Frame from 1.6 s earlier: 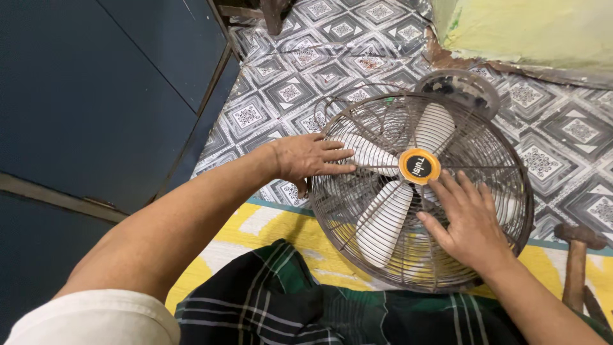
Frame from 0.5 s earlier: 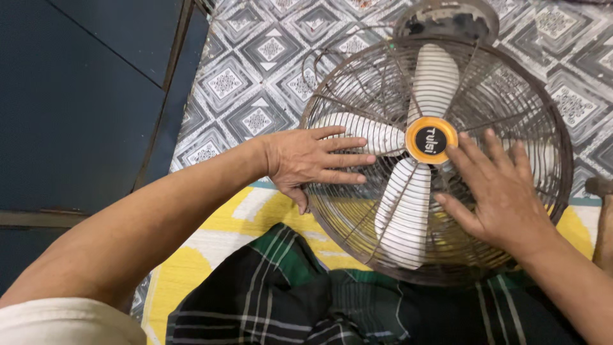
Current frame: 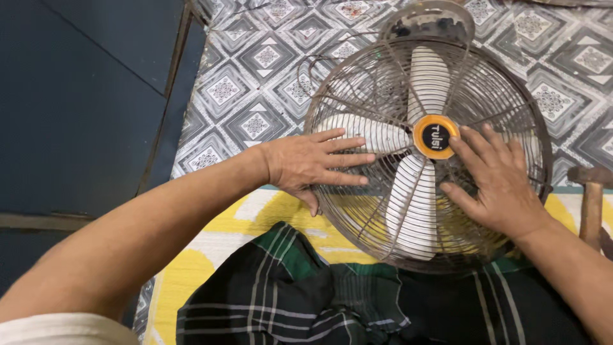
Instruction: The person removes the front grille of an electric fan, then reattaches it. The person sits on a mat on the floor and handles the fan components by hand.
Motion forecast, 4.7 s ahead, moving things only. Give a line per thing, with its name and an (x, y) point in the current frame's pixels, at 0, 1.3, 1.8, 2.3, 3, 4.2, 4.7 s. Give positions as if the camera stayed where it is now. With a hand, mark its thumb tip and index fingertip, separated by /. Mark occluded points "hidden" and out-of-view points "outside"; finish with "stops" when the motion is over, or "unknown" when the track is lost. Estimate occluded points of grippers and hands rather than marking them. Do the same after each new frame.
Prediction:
round wire front grille with orange badge: (435, 138) (443, 142) (435, 139) (430, 135) (425, 157) (418, 152) (416, 149)
electric fan with white blades: (428, 153) (439, 160) (431, 156) (428, 153) (419, 178) (415, 174) (414, 169)
left hand: (306, 217)/(367, 182) (325, 233)/(363, 184) (321, 229)/(356, 180) (319, 220)/(354, 178) (398, 218)/(348, 176) (368, 148)/(316, 123) (332, 133)/(293, 138)
right hand: (443, 189)/(454, 138) (452, 185)/(461, 136) (446, 179)/(454, 130) (442, 176)/(449, 127) (422, 194)/(446, 148) (411, 196)/(439, 153) (415, 197)/(443, 154)

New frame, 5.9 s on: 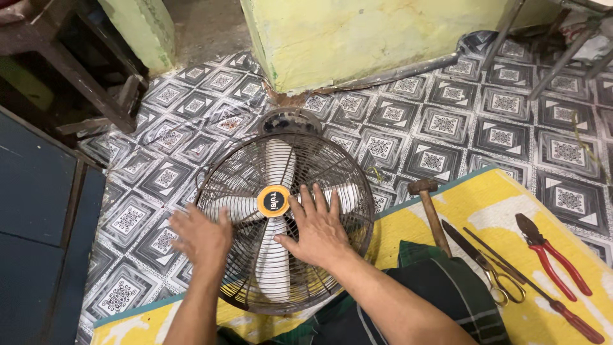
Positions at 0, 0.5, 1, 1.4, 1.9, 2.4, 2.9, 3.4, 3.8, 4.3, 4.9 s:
round wire front grille with orange badge: (274, 202) (275, 202) (274, 202) (273, 203) (268, 208) (264, 212) (266, 210) (245, 207) (221, 185) (223, 121) (226, 94)
electric fan with white blades: (280, 215) (279, 214) (278, 216) (276, 217) (270, 223) (266, 230) (266, 228) (245, 239) (221, 230) (229, 173) (237, 152)
left hand: (223, 207)/(183, 202) (262, 208)/(240, 192) (263, 210)/(240, 194) (262, 212)/(238, 196) (267, 226)/(241, 201) (244, 306)/(255, 267) (248, 297)/(261, 263) (224, 303)/(247, 244) (192, 242)/(228, 190) (201, 174)/(179, 86) (214, 144)/(196, 97)
right hand: (277, 237)/(295, 195) (279, 237)/(295, 194) (279, 238)/(294, 194) (278, 240)/(291, 196) (295, 323)/(268, 267) (296, 315)/(270, 267) (298, 315)/(275, 263) (289, 310)/(263, 254) (264, 237)/(240, 181) (264, 162)/(250, 114) (275, 139)/(254, 74)

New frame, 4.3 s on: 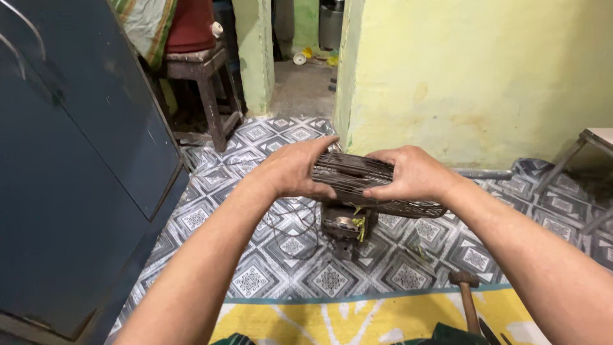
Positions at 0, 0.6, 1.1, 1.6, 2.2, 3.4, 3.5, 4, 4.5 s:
round wire front grille with orange badge: (351, 163) (351, 148) (347, 150) (321, 177) (300, 192) (286, 199) (286, 200) (279, 201) (245, 212)
electric fan with white blades: (350, 195) (350, 185) (345, 190) (338, 203) (328, 204) (312, 199) (313, 200) (300, 199) (290, 202)
left hand: (325, 192)/(332, 135) (335, 176)/(330, 145) (346, 173)/(328, 146) (337, 175)/(310, 157) (324, 172)/(294, 145) (296, 147)/(276, 163) (281, 140)/(275, 160) (258, 166)/(277, 177) (242, 204)/(232, 208)
right hand: (370, 196)/(365, 164) (373, 185)/(369, 142) (382, 172)/(374, 135) (370, 164)/(351, 130) (347, 162)/(324, 126) (329, 229)/(335, 202) (324, 237)/(327, 207) (326, 237)/(322, 205) (337, 246)/(330, 213)

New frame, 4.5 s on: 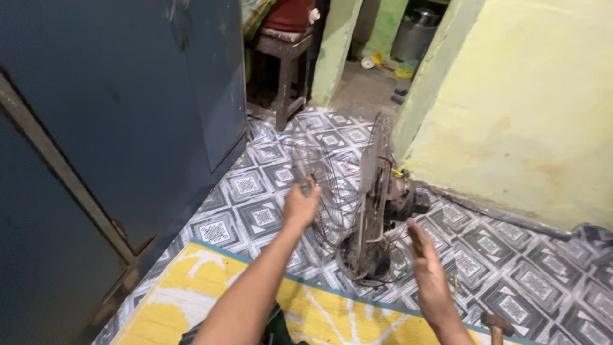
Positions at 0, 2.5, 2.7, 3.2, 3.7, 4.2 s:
round wire front grille with orange badge: (316, 196) hidden hidden hidden hidden (340, 193)
electric fan with white blades: (378, 201) hidden hidden hidden hidden (407, 183)
left hand: (317, 188)/(305, 189) outside outside outside (164, 3)/outside (399, 165)/(393, 116)

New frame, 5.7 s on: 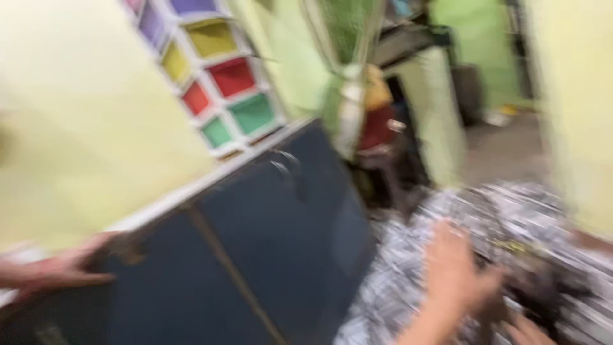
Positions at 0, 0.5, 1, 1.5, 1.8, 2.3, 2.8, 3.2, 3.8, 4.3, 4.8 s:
round wire front grille with orange badge: (399, 305) (399, 305) (399, 305) (399, 305) (399, 305) (399, 305) (399, 305) (399, 305) (399, 305) (404, 308) (375, 253)
electric fan with white blades: (512, 278) (466, 271) (471, 278) (570, 276) outside (562, 318) (570, 335) (547, 325) (554, 328) (546, 334) (547, 324)
left hand: (503, 268)/(459, 224) (444, 241)/(407, 215) (453, 245)/(427, 213) (542, 280)/(539, 233) outside outside outside outside (399, 312)/(380, 296) (350, 342)/outside (329, 240)/(323, 236)
right hand: (436, 329)/(442, 278) (486, 317)/(502, 278) (496, 249)/(510, 241) (609, 300)/outside outside outside outside outside outside/(580, 342) outside outside/(548, 330)

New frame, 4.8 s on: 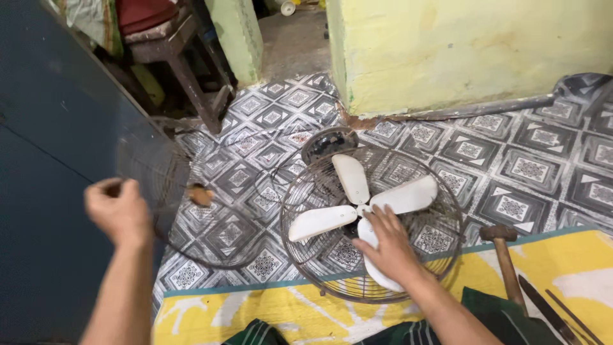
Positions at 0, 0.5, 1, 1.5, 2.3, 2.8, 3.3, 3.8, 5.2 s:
round wire front grille with orange badge: (196, 195) (189, 151) (348, 171) (347, 196) (331, 209) (331, 208) (332, 206) (353, 207) (362, 200)
electric fan with white blades: (364, 211) (360, 219) (360, 219) (360, 219) (334, 225) (334, 224) (336, 221) (351, 220) (360, 216)
left hand: (131, 187)/(119, 183) (124, 65)/(75, 52) (262, 188)/(262, 196) (281, 228)/(269, 237) (285, 248)/(266, 244) (285, 229)/(268, 239) (268, 217)/(268, 238) (283, 220)/(280, 229) (314, 220)/(286, 197)
right hand: (350, 245)/(363, 214) (229, 236)/(237, 192) (463, 175)/(442, 175) (433, 197)/(448, 192) (386, 222)/(401, 196) (374, 225)/(391, 193) (378, 234)/(396, 207) (370, 232)/(391, 199) (368, 230)/(393, 198)

